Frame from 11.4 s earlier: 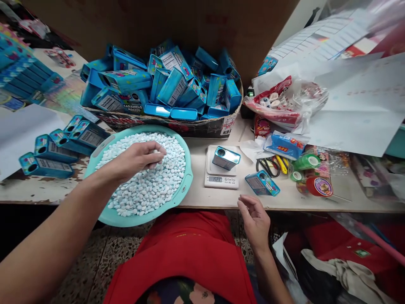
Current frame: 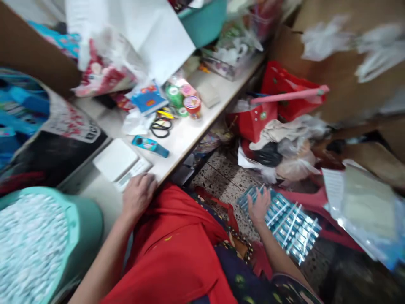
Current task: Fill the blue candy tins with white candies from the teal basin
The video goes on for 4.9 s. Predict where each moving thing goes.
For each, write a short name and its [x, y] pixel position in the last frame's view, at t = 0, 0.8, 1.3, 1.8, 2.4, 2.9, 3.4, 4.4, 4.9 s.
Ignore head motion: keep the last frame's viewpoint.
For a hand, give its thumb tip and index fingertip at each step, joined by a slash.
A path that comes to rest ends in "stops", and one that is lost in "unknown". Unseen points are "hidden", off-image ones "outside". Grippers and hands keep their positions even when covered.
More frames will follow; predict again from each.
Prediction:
blue candy tin: [151, 146] [169, 146] [161, 142] [113, 149] [102, 155] stops
white sticker backing sheet: hidden hidden hidden hidden hidden [163, 263] [163, 263] [163, 263] [147, 246]
left hand: [156, 181]/[154, 177] [40, 241]/[29, 239] [33, 237]/[33, 243] outside outside outside outside outside outside
right hand: [250, 195]/[258, 188] [153, 154]/[162, 142] [148, 151]/[157, 140] [106, 160]/[108, 142] [116, 243]/[110, 243] [127, 238]/[100, 255] [118, 292]/outside [157, 263]/[157, 258] unknown

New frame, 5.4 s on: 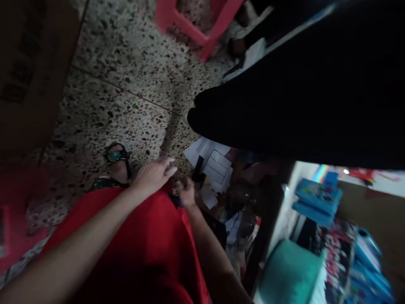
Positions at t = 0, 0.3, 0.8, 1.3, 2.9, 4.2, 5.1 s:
left hand: [174, 166]/[172, 160] [183, 174]/[179, 165] outside outside/[306, 303] outside/[313, 299] outside outside
right hand: [173, 183]/[177, 178] [190, 293]/[199, 266] outside outside outside outside outside

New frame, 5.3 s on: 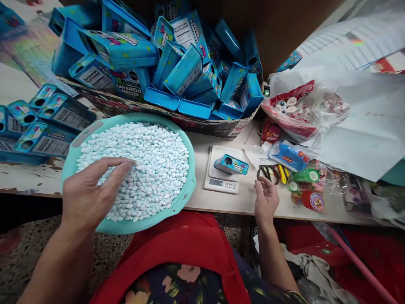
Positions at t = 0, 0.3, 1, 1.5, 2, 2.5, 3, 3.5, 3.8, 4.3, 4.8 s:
blue candy tin: [231, 165] [231, 165] [225, 158] [197, 151] [201, 147] [30, 175] [55, 148] [44, 134] [15, 117] [11, 117] [11, 117]
blue candy tin: [184, 70] [184, 70] [184, 70] [184, 70] [184, 70] [184, 70] [184, 70] [184, 70] [184, 70] [191, 72] [234, 80]
bunch of blue candy tins: [33, 121] [33, 121] [33, 121] [33, 121] [33, 121] [33, 121] [33, 121] [13, 124] outside outside outside
left hand: [128, 166]/[133, 160] [146, 165]/[149, 161] [176, 151]/[182, 143] [172, 145]/[174, 138] [167, 165]/[171, 137] [37, 174]/[11, 167] [81, 156]/[6, 159] [67, 140]/outside [41, 122]/outside unknown
right hand: [257, 182]/[261, 177] [252, 183]/[255, 178] [227, 167]/[234, 155] [196, 161]/[198, 145] [197, 162]/[206, 141] [192, 107]/[199, 88] [188, 107]/[194, 89] [185, 106]/[192, 87] [187, 101]/[191, 80] [179, 79]/[178, 46] [227, 91]/[241, 71]

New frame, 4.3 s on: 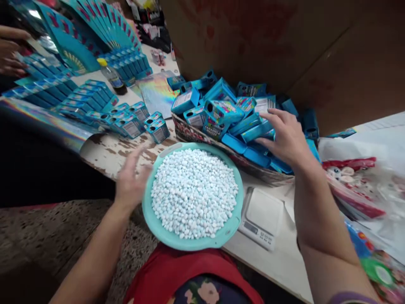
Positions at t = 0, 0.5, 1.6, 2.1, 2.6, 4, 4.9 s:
blue candy tin: [258, 131] [294, 145] [307, 277] [306, 247] [232, 192] stops
right hand: [255, 138]/[262, 120] [297, 158]/[311, 147] [310, 280]/[322, 273] [321, 268]/[337, 262] [233, 210]/[241, 191] [232, 204]/[240, 188] [237, 204]/[245, 188]

